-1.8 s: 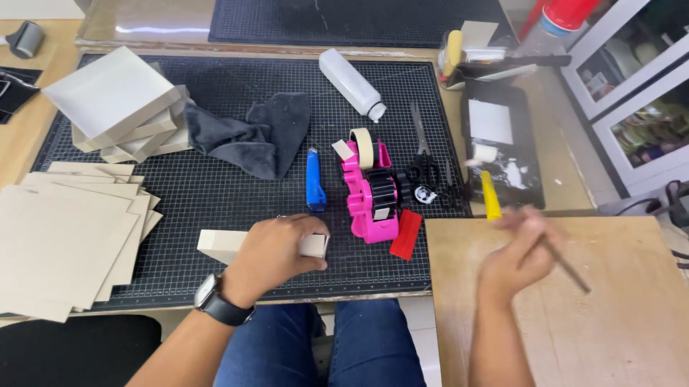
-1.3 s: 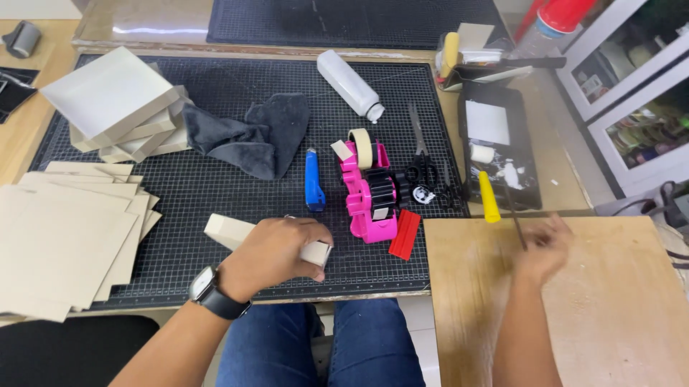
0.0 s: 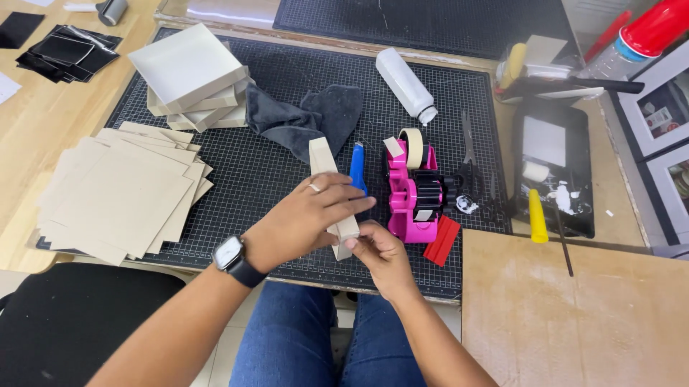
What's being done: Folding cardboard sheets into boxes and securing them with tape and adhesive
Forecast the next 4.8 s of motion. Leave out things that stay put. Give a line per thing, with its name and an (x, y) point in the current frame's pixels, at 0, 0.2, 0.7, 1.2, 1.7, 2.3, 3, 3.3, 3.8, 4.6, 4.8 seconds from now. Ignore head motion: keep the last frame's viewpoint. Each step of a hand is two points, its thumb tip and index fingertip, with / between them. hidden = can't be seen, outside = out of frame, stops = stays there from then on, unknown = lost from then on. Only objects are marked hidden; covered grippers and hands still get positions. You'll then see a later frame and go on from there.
small piece of masking tape: (423, 215) (423, 215) (423, 215) (423, 215) (423, 215) (423, 215) (405, 227) (353, 236) stops
left hand: (336, 244)/(373, 203) (344, 254)/(355, 213) (343, 242)/(355, 215) stops
right hand: (347, 242)/(346, 236) (341, 241)/(340, 236) (348, 236)/(340, 238) (350, 235)/(340, 237) (351, 239)/(350, 229) (359, 238)/(362, 227) (404, 231)/(406, 227) (357, 239)/(374, 209) (354, 234)/(376, 213) (347, 239)/(369, 216) (347, 239)/(367, 217)

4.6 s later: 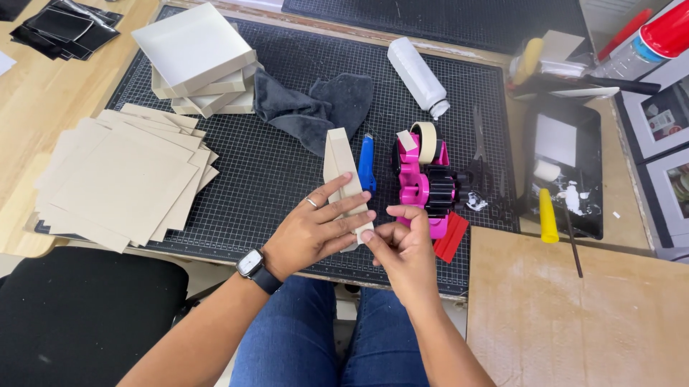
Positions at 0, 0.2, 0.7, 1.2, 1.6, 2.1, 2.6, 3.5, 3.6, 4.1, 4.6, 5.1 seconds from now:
shallow folded cardboard box: (346, 187) (346, 187) (349, 187) (347, 189) (348, 189) (349, 187) (351, 186) (338, 221) (338, 221) (338, 217) (342, 220) (265, 144)
red plastic squeegee: (450, 236) (450, 236) (450, 236) (450, 236) (450, 236) (452, 233) (454, 230) (411, 245) (411, 237) (408, 243) (401, 223) (502, 232)
left hand: (361, 236)/(374, 217) (361, 236)/(374, 216) (361, 237)/(376, 216) (362, 240)/(376, 217) (363, 260)/(374, 219) (377, 234)/(378, 211) (375, 238)/(390, 216) (379, 251)/(383, 232) (384, 253)/(388, 226) (382, 245)/(388, 218) (380, 250)/(408, 172) (257, 165)/(270, 126)
right hand: (364, 235)/(388, 213) (364, 235)/(384, 213) (365, 232)/(365, 227) (365, 235)/(365, 229) (353, 240)/(367, 239) (447, 235)/(463, 234) (443, 243)/(465, 230) (402, 251)/(400, 244) (404, 241)/(404, 233) (399, 247)/(397, 238) (421, 228)/(409, 219) (500, 241)/(514, 227)

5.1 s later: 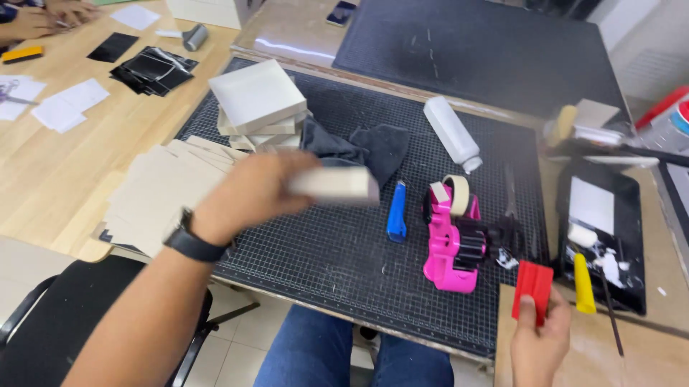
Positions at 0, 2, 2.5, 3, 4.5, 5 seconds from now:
shallow folded cardboard box: (314, 185) (244, 77) stops
red plastic squeegee: (532, 291) hidden hidden (461, 296) (477, 285) (477, 285)
notched cardboard sheet with white back: (167, 193) (167, 193) (179, 196) (173, 195) (382, 261) (374, 270)
left hand: (305, 203)/(321, 171) (258, 101)/(257, 91) (214, 248)/(194, 213) (171, 246)/(169, 221) (316, 252)/(288, 201) (308, 254)/(275, 201)

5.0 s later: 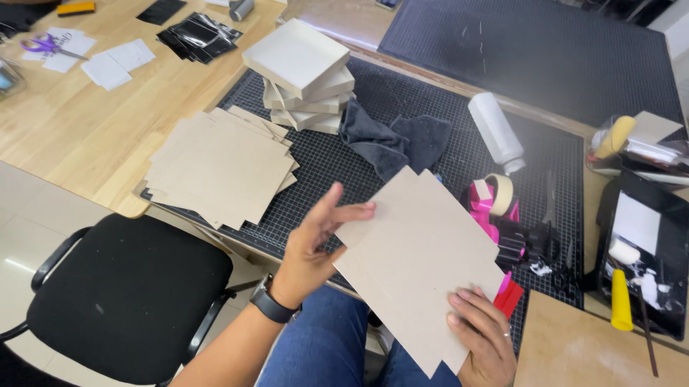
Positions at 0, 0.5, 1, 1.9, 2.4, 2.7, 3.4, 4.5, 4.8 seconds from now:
notched cardboard sheet with white back: (418, 269) (417, 255) (418, 268) (461, 258) (462, 260) (452, 268) (422, 260) (423, 258) (422, 253)
left hand: (359, 245)/(334, 187) (350, 233)/(315, 177) (357, 246)/(364, 201) (381, 270)/(397, 270) (379, 270)/(396, 271) (371, 268)/(389, 259) (389, 237)/(378, 219) (447, 250)/(463, 205) (448, 249)/(457, 255)
right hand: (452, 325)/(448, 315) (455, 311)/(434, 302) (462, 298)/(462, 289) (514, 311)/(489, 305) (514, 313)/(490, 307) (490, 311)/(484, 298) (458, 272)/(470, 257) (449, 270)/(455, 258) (447, 270)/(455, 257)

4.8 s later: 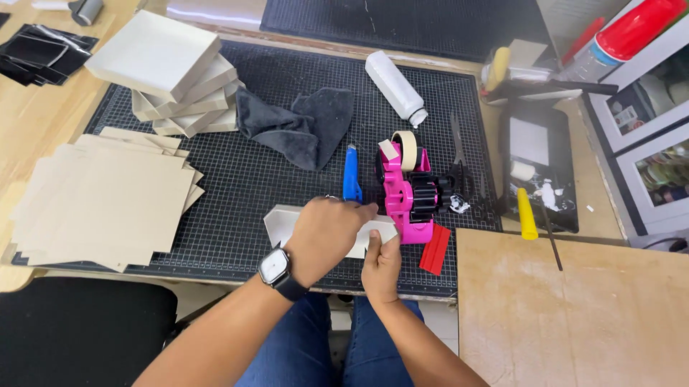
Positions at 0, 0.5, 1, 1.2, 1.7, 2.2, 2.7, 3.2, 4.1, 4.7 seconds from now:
long thin glue brush: (550, 230) (550, 230) (550, 230) (553, 229) (581, 222) (610, 240) (489, 275) (477, 266) (487, 271) (484, 263)
left hand: (359, 217)/(369, 220) (393, 256)/(383, 213) (394, 245)/(386, 210) (395, 246)/(385, 210) (393, 247)/(385, 204) (360, 230)/(372, 207) (372, 228)/(360, 225) stops
right hand: (373, 235)/(378, 221) (358, 258)/(382, 228) (576, 241)/(608, 240) (554, 243)/(565, 240) (582, 218)/(576, 218) (624, 235)/(608, 232) (498, 271)/(484, 268) (483, 261)/(469, 259) (494, 267)/(475, 266) (490, 258)/(474, 259)

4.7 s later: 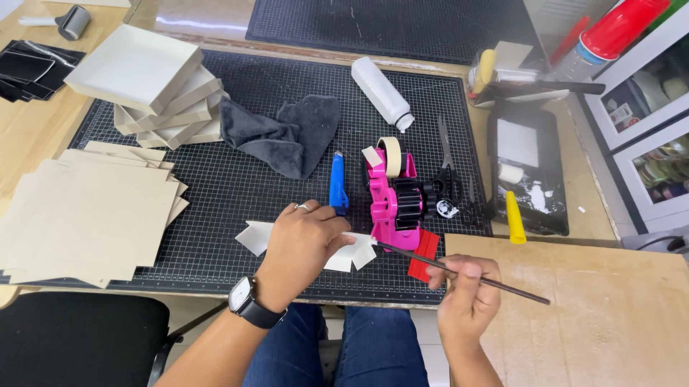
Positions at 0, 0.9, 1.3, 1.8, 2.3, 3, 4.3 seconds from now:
long thin glue brush: (461, 272) (571, 271) (554, 221) (538, 232) stops
notched cardboard sheet with white back: (306, 245) (303, 245) (304, 242) (306, 240) (303, 242) (284, 232) (284, 229)
left hand: (349, 238)/(341, 235) (351, 239)/(341, 235) (352, 238)/(346, 233) (355, 240)/(358, 226) (362, 239)/(358, 236) (337, 230)/(344, 227) (342, 250)/(342, 228)
right hand: (470, 266)/(455, 267) (596, 271)/(575, 269) (545, 215)/(548, 214) (520, 271)/(510, 273) (369, 263)/(366, 240) (340, 254)/(344, 230) (332, 259)/(342, 228)

